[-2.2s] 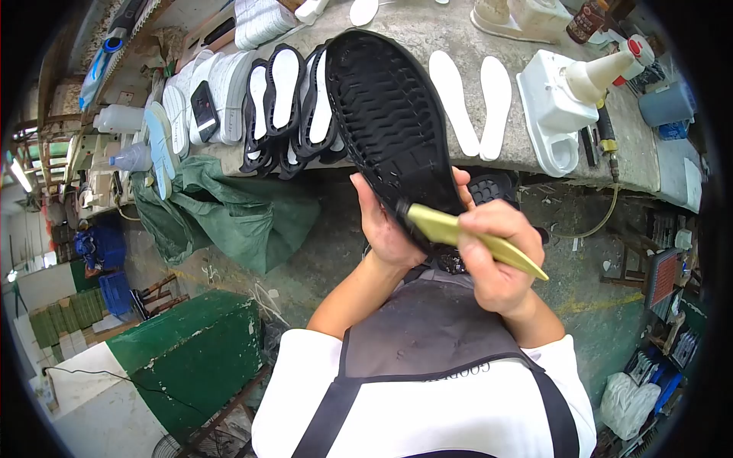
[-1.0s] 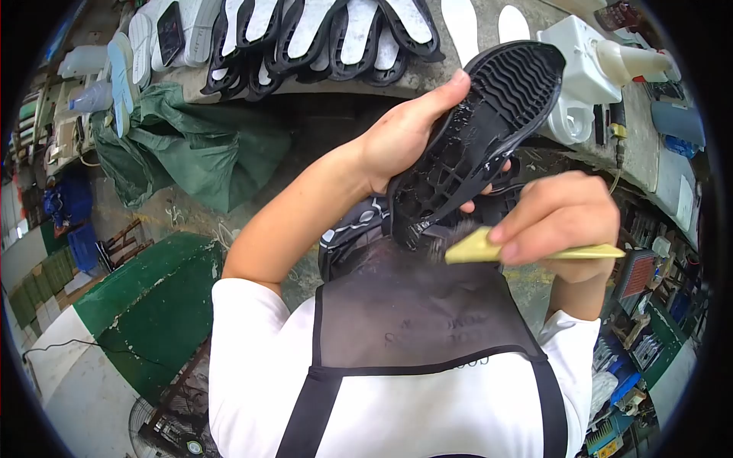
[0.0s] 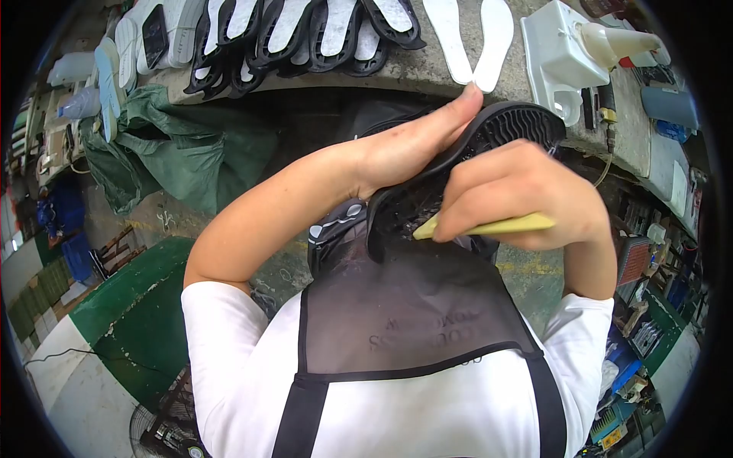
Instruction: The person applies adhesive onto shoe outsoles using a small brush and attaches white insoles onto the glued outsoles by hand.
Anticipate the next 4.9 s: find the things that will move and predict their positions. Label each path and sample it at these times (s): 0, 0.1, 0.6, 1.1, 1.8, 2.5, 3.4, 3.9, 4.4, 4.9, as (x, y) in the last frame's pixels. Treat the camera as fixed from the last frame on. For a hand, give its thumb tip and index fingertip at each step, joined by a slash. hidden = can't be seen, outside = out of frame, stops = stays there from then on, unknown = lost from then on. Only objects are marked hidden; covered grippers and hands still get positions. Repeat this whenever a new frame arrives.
yellow glue brush: (483, 226) (503, 231) (539, 212) (486, 210) (542, 44) (471, 58) (439, 44) (471, 70) (525, 146) (512, 60)
black rubber outsole: (452, 174) (448, 186) (441, 180) (408, 138) (375, 39) (406, 62) (410, 119) (408, 134) (291, 13) (291, 11)
white insole: (448, 37) (448, 37) (448, 37) (448, 37) outside (411, 49) (415, 112) (409, 131) (286, 6) (284, 2)
left hand: (469, 83)/(496, 134) (473, 84)/(497, 138) (452, 79)/(480, 130) (332, 69)/(414, 91) (307, 9)/(383, 1) (406, 77)/(387, 31) (399, 155)/(373, 89) (383, 152)/(381, 102) outside unknown
right hand: (480, 234)/(458, 234) (495, 243)/(476, 245) (529, 225)/(516, 205) (477, 213)/(470, 197) (552, 41)/(551, 25) (467, 48)/(471, 35) (355, 70)/outside (413, 71)/(442, 13) (543, 107)/(540, 61) (479, 82)/(438, 40)

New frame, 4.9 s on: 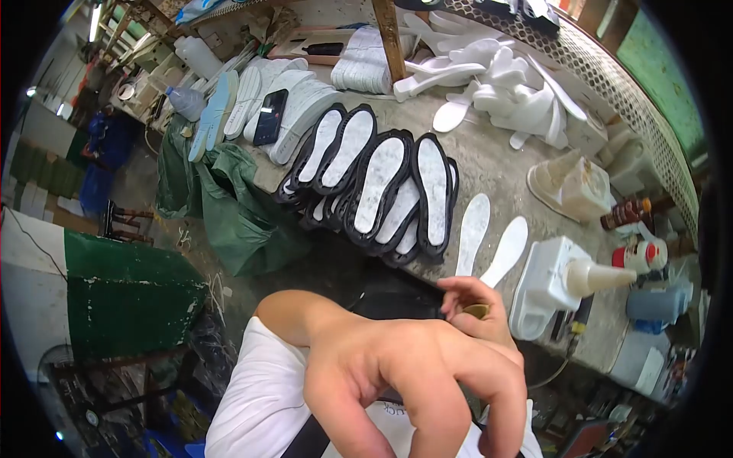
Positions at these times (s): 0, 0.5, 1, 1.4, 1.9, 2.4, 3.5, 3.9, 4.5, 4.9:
yellow glue brush: (478, 311) (456, 333) hidden hidden hidden (438, 434) (546, 339) (456, 372) (361, 372) (356, 388)
black rubber outsole: (405, 314) (405, 314) (405, 314) (405, 314) (405, 314) (405, 314) (366, 348) (385, 317) (344, 297) (349, 300)
right hand: (448, 322)/(442, 283) (451, 320)/(442, 295) (362, 371)/(358, 340) (284, 431)/(284, 392) (338, 445)/(340, 409) (490, 443)/(461, 401) (545, 335)/(546, 328) (457, 370)/(459, 357) (354, 366)/(351, 360) (355, 384)/(346, 377)

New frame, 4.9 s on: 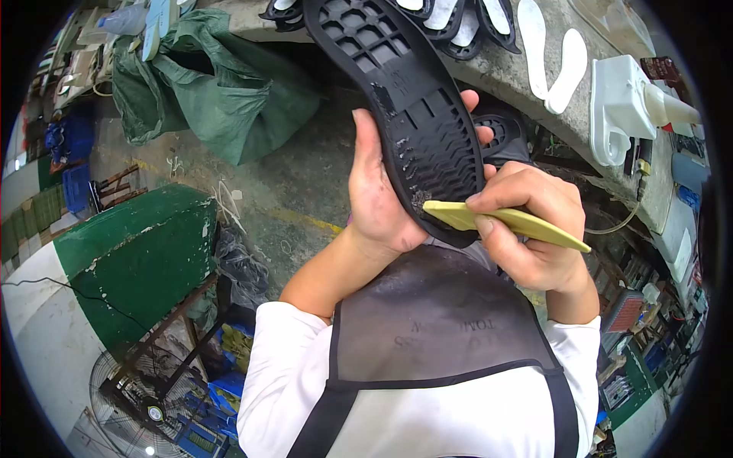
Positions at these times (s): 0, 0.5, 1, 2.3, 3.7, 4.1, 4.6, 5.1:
yellow glue brush: (502, 221) (515, 245) (485, 245) (518, 182) (628, 174) (534, 153) (499, 200) (535, 247)
black rubber outsole: (410, 109) (425, 117) (453, 150) (444, 217) (437, 139) (453, 124) (404, 101) (403, 97)
left hand: (348, 108)/(453, 82) (336, 99)/(458, 83) (366, 91)/(492, 133) (384, 125)/(486, 200) (364, 135)/(443, 119) (386, 126)/(487, 140) (338, 107)/(445, 76) (304, 89)/(439, 63)
right hand: (492, 215)/(484, 203) (504, 245)/(499, 236) (469, 255)/(450, 259) (505, 207)/(494, 203) (633, 174)/(629, 162) (529, 150)/(520, 126) (490, 196)/(484, 180) (530, 241)/(524, 235)

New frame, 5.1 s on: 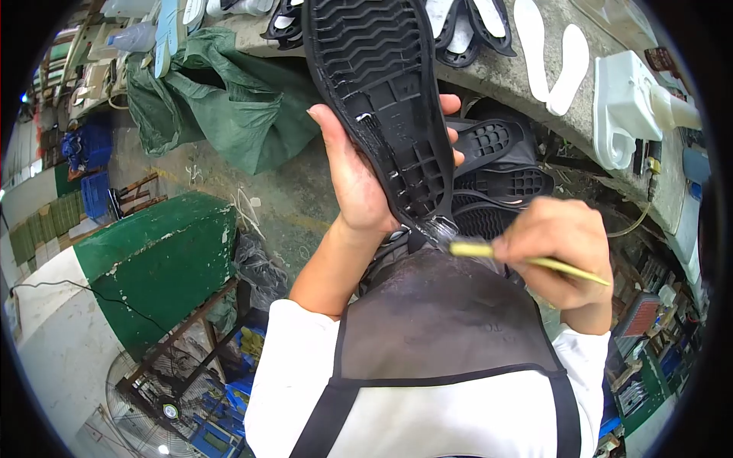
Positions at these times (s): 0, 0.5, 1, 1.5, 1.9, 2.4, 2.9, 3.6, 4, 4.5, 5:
yellow glue brush: (521, 256) (465, 239) (454, 232) (456, 188) (539, 149) (481, 279) (464, 277) (501, 251) (479, 254) (482, 214) (502, 205)
black rubber outsole: (389, 114) (326, 97) (362, 105) (406, 110) (420, 106) (467, 111) (477, 168) (473, 194) (467, 194) (438, 197) (427, 174)
left hand: (297, 114)/(421, 79) (262, 128)/(365, 73) (290, 141)/(428, 110) (335, 146)/(439, 107) (347, 116)/(460, 109) (365, 76)/(481, 102) (415, 95)/(507, 154) (427, 106)/(504, 168) (423, 98)/(500, 159) (350, 122)/(446, 167) (314, 138)/(419, 133)
right hand: (518, 250)/(507, 245) (456, 234)/(452, 226) (446, 223)/(435, 216) (459, 180)/(448, 167) (546, 150)/(544, 119) (480, 280)/(463, 285) (462, 287)/(441, 292) (494, 256)/(470, 264) (476, 261)/(460, 261) (489, 241)/(469, 233) (506, 217)/(490, 214)

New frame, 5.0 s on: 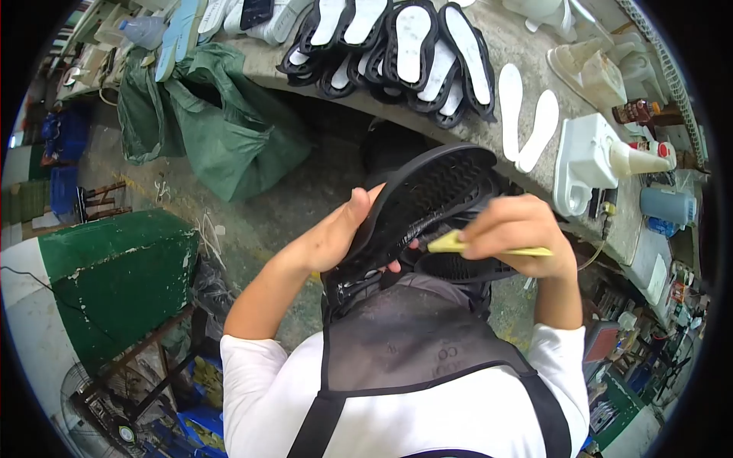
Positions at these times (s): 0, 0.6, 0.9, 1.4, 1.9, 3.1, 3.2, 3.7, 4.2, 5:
yellow glue brush: (483, 246) (569, 117) (529, 99) (547, 172) (470, 115) (574, 196) (582, 200) (616, 254) (594, 218) (557, 223)
black rubber outsole: (407, 220) (362, 172) (354, 168) (382, 121) (400, 120) (356, 10) stops
white insole: (511, 111) (511, 111) (510, 110) (489, 176) (405, 121) (360, 4) stops
black rubber outsole: (471, 197) (471, 197) (471, 197) (471, 197) (471, 197) (471, 197) (439, 199) (452, 198) (493, 229) (494, 200)
left hand: (349, 182)/(415, 186) (322, 157)/(403, 157) (327, 157)/(406, 147) (339, 98)/(414, 93) (399, 135)/(416, 109) (478, 178)/(490, 149) (440, 237)/(458, 204) (428, 214)/(441, 172) (475, 266)/(496, 222) (446, 188)/(506, 200)
right hand: (485, 256)/(475, 253) (575, 118)/(573, 104) (529, 96)/(529, 88) (561, 179)/(561, 150) (468, 115)/(470, 102) (576, 193)/(583, 181) (583, 199)/(590, 187) (618, 250)/(620, 241) (593, 214)/(595, 206) (556, 219)/(555, 204)

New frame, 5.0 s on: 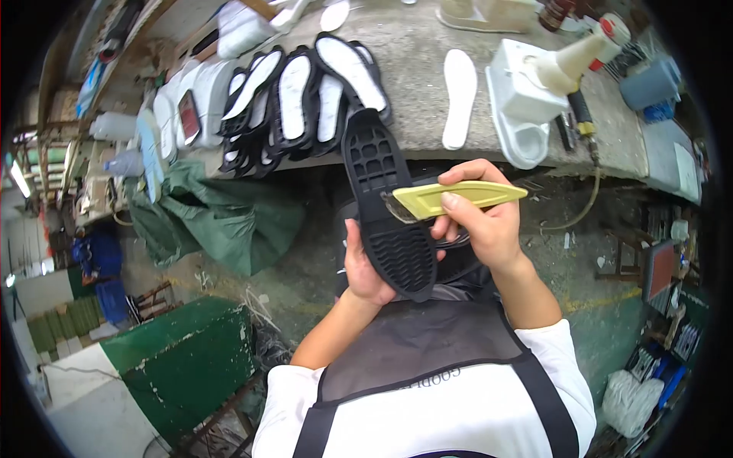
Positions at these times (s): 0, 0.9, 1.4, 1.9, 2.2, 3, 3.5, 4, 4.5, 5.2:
yellow glue brush: (455, 198) (402, 267) (415, 280) (431, 272) (403, 271) (392, 286) (405, 260) (377, 326) (383, 274) (393, 273)
black rubber outsole: (388, 206) (333, 202) (330, 204) (341, 204) (348, 205) (364, 232) (369, 237) (344, 220) (309, 207) (326, 213)
left hand: (339, 218)/(412, 196) (286, 228)/(352, 182) (278, 221)/(344, 176) (287, 210)/(356, 178) (292, 200)/(367, 180) (316, 205)/(384, 209) (322, 210)/(399, 220) (288, 212)/(363, 198) (247, 233)/(318, 187) (267, 236)/(345, 207)
right hand: (448, 195)/(444, 179) (395, 266)/(384, 258) (412, 278)/(395, 272) (430, 280)/(418, 275) (399, 280)/(381, 277) (395, 293)/(368, 304) (405, 276)/(382, 283) (370, 312)/(355, 301) (377, 277)/(367, 265) (392, 280)/(370, 261)

